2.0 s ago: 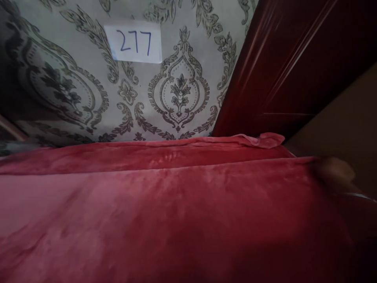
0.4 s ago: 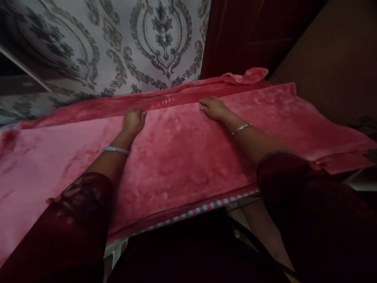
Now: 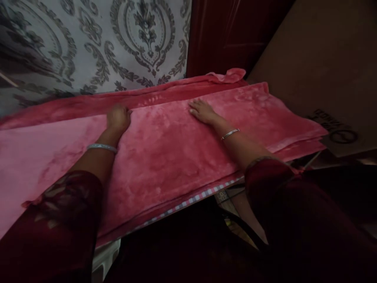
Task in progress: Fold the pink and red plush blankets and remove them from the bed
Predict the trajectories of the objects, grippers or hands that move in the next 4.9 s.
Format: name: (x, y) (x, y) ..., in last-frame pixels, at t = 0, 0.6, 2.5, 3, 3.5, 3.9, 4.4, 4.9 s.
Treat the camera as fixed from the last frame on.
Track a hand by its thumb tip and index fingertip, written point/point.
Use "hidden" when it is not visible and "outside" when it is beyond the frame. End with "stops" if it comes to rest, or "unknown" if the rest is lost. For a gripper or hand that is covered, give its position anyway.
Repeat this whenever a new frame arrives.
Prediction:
pink plush blanket: (164, 151) (151, 159) stops
left hand: (130, 111)/(128, 112) (156, 155)/(158, 138) unknown
right hand: (188, 110)/(188, 103) (186, 160)/(180, 145) (260, 124)/(270, 118) (279, 119)/(291, 115) (255, 119)/(260, 108) (235, 136)/(236, 126) unknown

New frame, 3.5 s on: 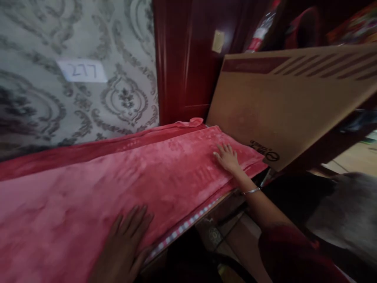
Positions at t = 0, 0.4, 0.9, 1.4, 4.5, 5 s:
left hand: (145, 246)/(152, 219) (132, 257)/(136, 223) outside/(22, 274) outside/(20, 274) outside outside
right hand: (215, 154)/(217, 146) (205, 169)/(205, 161) unknown

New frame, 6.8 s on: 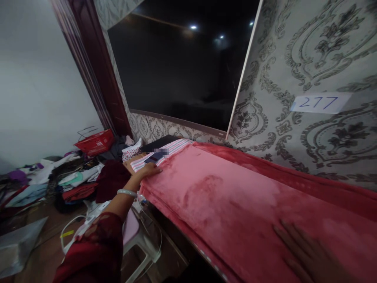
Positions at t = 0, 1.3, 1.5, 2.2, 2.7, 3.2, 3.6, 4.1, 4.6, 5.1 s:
pink plush blanket: (277, 224) (281, 237) (279, 238) (272, 236) (284, 243) (288, 249) (298, 241) (306, 258) (310, 257) (304, 250)
left hand: (162, 170)/(159, 169) (220, 166)/(217, 163) (269, 225)/(263, 218) outside/(263, 267) outside outside outside (234, 210)/(238, 203) (218, 200)/(212, 183) outside
right hand: (288, 259)/(275, 232) (287, 249)/(278, 225) (311, 236)/(295, 218) (260, 192)/(255, 180) (284, 193)/(286, 181) (288, 198)/(282, 189) (287, 198)/(285, 188) (289, 204)/(291, 191) (293, 236)/(291, 211) (295, 206)/(292, 193)

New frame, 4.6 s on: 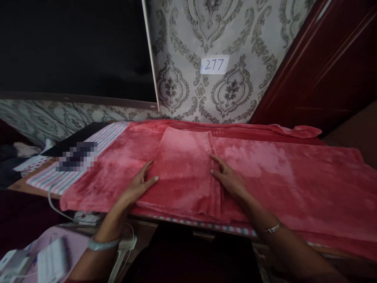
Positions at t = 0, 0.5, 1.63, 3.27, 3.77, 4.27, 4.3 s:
pink plush blanket: (224, 177) (225, 175) (230, 174) (207, 165) (173, 171) (180, 173) (180, 173)
left hand: (158, 174)/(153, 162) (207, 221)/(213, 200) (209, 207)/(219, 190) unknown
right hand: (210, 171)/(209, 156) (210, 152)/(209, 144) (212, 142)/(214, 131) (190, 121)/(190, 117) (163, 132)/(160, 123) (176, 137)/(176, 131) (175, 138)/(175, 131)

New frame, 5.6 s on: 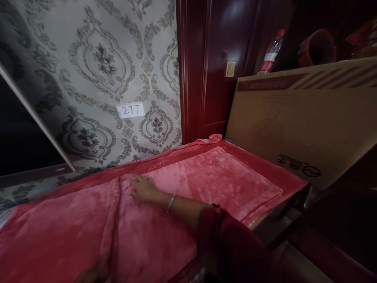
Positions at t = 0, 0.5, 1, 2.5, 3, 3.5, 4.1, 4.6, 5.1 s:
pink plush blanket: (138, 228) (138, 228) (143, 205) (144, 205) (143, 208) (146, 211) (146, 222) (135, 233) (133, 232)

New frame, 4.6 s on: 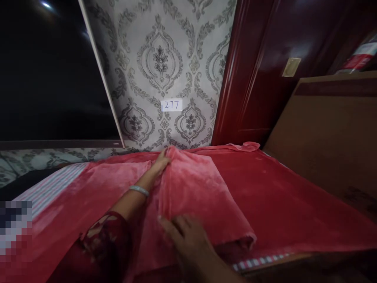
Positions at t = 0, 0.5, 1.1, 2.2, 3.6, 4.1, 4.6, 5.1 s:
pink plush blanket: (156, 208) (153, 208) (152, 207) (157, 207) (155, 200) (153, 195) (150, 197) (149, 201)
right hand: (174, 239)/(161, 218) (158, 255)/(153, 247) (220, 238)/(212, 219) (248, 251)/(235, 216) (248, 232)/(240, 208) (206, 160)/(204, 155) (199, 160)/(201, 163) (202, 159)/(200, 159)

